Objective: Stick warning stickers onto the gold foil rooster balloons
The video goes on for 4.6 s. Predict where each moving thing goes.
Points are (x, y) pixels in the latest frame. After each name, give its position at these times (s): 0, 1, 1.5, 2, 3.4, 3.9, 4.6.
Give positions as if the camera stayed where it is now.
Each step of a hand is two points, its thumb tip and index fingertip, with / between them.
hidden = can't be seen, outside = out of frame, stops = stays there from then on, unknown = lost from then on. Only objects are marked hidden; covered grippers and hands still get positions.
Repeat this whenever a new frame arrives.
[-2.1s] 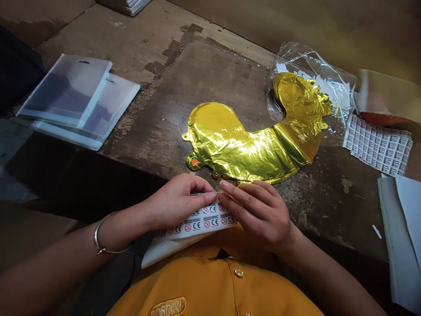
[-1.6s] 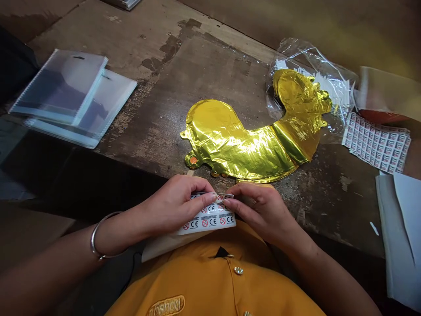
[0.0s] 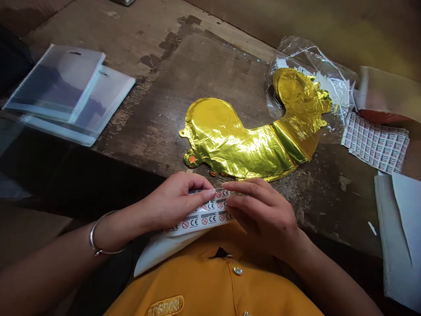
sheet of CE warning stickers: (196, 221) (200, 223) (196, 225) (193, 226) (195, 190) stops
small warning sticker: hidden hidden hidden (219, 200) (199, 151) stops
left hand: (219, 195)/(215, 203) (218, 203)/(217, 212) (219, 202)/(212, 210) (220, 203)/(212, 207) (190, 183)/(195, 184) stops
right hand: (233, 206)/(227, 203) (226, 198)/(223, 197) (231, 209)/(222, 208) (227, 206)/(222, 202) (205, 147)/(206, 151) (205, 147)/(205, 153) (227, 143)/(222, 139)

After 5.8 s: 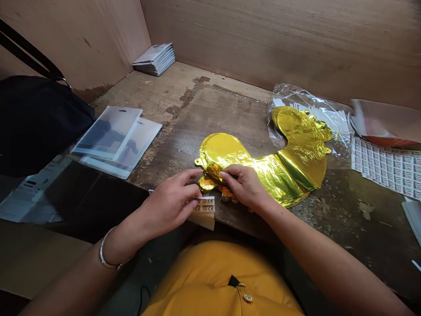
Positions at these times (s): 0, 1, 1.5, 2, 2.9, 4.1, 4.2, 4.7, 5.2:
sheet of CE warning stickers: (201, 211) (205, 219) (207, 214) (203, 218) (200, 238) (212, 223) (210, 220) stops
gold foil rooster balloon: (268, 174) (271, 167) (264, 170) (276, 154) (298, 127) stops
small warning sticker: hidden hidden hidden hidden (218, 216) (235, 182) (220, 180) (211, 179) (211, 180)
left hand: (194, 199)/(198, 202) (209, 203)/(204, 208) (207, 202)/(204, 207) (205, 200)/(203, 207) (217, 221)/(214, 224) (201, 212)/(205, 215) (202, 210)/(203, 214) (202, 207)/(203, 209) (203, 207)/(204, 208)
right hand: (220, 173)/(224, 185) (220, 160)/(228, 171) (255, 174)/(249, 175) unknown

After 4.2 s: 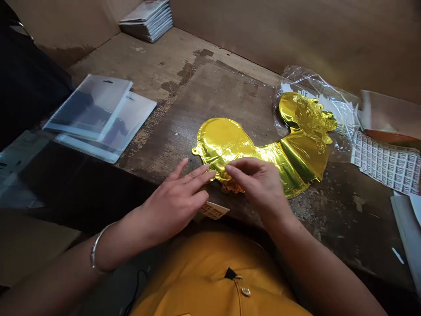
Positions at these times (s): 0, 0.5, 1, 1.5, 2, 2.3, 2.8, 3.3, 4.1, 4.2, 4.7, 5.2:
sheet of CE warning stickers: (210, 211) (209, 208) (209, 208) (209, 208) (208, 207) (206, 208) (204, 203) (214, 210) (215, 205) (213, 207) (216, 213) (204, 226)
gold foil rooster balloon: (268, 160) (268, 160) (268, 160) (268, 160) (268, 160) (268, 160) (271, 166) (273, 163) (307, 121) (306, 122) (308, 118) (308, 118)
small warning sticker: (224, 168) (213, 166) (213, 168) (212, 167) (213, 166) (213, 166) hidden hidden hidden hidden hidden hidden
left hand: (202, 200)/(202, 204) (202, 196)/(202, 198) (203, 196)/(203, 198) (202, 196)/(203, 198) (202, 194)/(206, 193) (200, 194)/(202, 196) (191, 191)/(194, 193) (212, 193)/(209, 195) (212, 187)/(209, 195) (213, 188)/(209, 196) (214, 208)/(210, 208) (219, 209)/(217, 209)
right hand: (229, 167)/(228, 170) (219, 164)/(218, 167) (219, 166)/(217, 170) (217, 167)/(217, 171) (226, 161)/(231, 158) (219, 180)/(212, 169) (222, 168)/(221, 174) (222, 156)/(229, 165) (338, 123)/(342, 125) (341, 126)/(348, 123) (234, 204)/(235, 212) (226, 201)/(222, 194)

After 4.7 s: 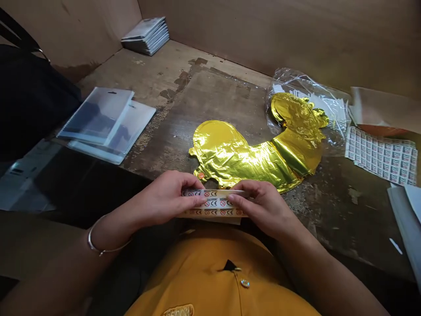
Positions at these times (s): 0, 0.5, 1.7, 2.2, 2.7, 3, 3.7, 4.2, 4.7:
sheet of CE warning stickers: (210, 205) (199, 216) (197, 218) (198, 218) (204, 215) (212, 210) stops
left hand: (209, 200)/(205, 201) (212, 201)/(212, 201) (213, 199)/(210, 202) (212, 199)/(211, 201) (212, 202)/(205, 198) (214, 201)/(209, 201) (217, 200)/(213, 209) (216, 199)/(216, 206) (217, 199)/(215, 206)
right hand: (227, 197)/(228, 204) (220, 194)/(215, 188) (221, 204)/(212, 191) (223, 204)/(213, 193) (226, 197)/(227, 203) (230, 197)/(230, 202) (227, 202)/(224, 199) (224, 199)/(224, 194) (228, 205)/(221, 193)

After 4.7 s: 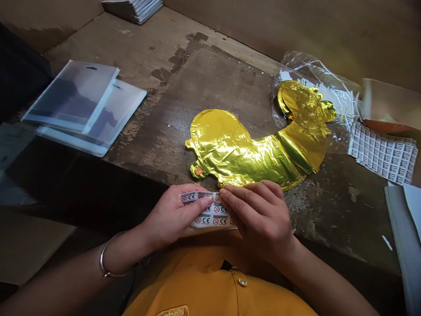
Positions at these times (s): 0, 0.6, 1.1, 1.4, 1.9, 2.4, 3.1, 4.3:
sheet of CE warning stickers: (210, 213) (209, 212) (212, 211) (216, 211) (220, 213) (216, 213) (213, 212) (207, 212)
right hand: (229, 205)/(222, 193) (229, 204)/(222, 191) (232, 203)/(226, 189) (232, 197)/(233, 204) (236, 198)/(232, 188) (230, 204)/(226, 200) (228, 202)/(224, 195) (229, 192)/(226, 186)

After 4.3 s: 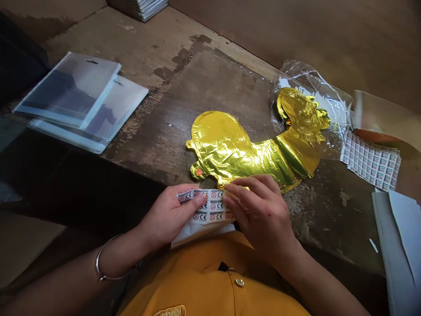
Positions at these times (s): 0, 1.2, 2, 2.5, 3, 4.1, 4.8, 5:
sheet of CE warning stickers: (207, 213) (208, 210) (208, 205) (206, 204) (205, 203) (198, 201) (195, 201) (199, 201)
small warning sticker: (218, 195) (221, 196) (210, 160) (209, 161) (207, 162) hidden hidden hidden
left hand: (212, 196)/(209, 204) (210, 194)/(209, 203) (199, 199)/(201, 199) (200, 199)/(200, 199) (199, 198)/(199, 199) (190, 197)/(195, 200) (184, 188)/(188, 192) (188, 188)/(191, 191)
right hand: (229, 194)/(227, 188) (227, 205)/(223, 203) (217, 161)/(216, 167) (215, 163)/(215, 168) (213, 163)/(212, 169) (207, 176)/(202, 171) (208, 165)/(207, 168) (212, 156)/(216, 168)

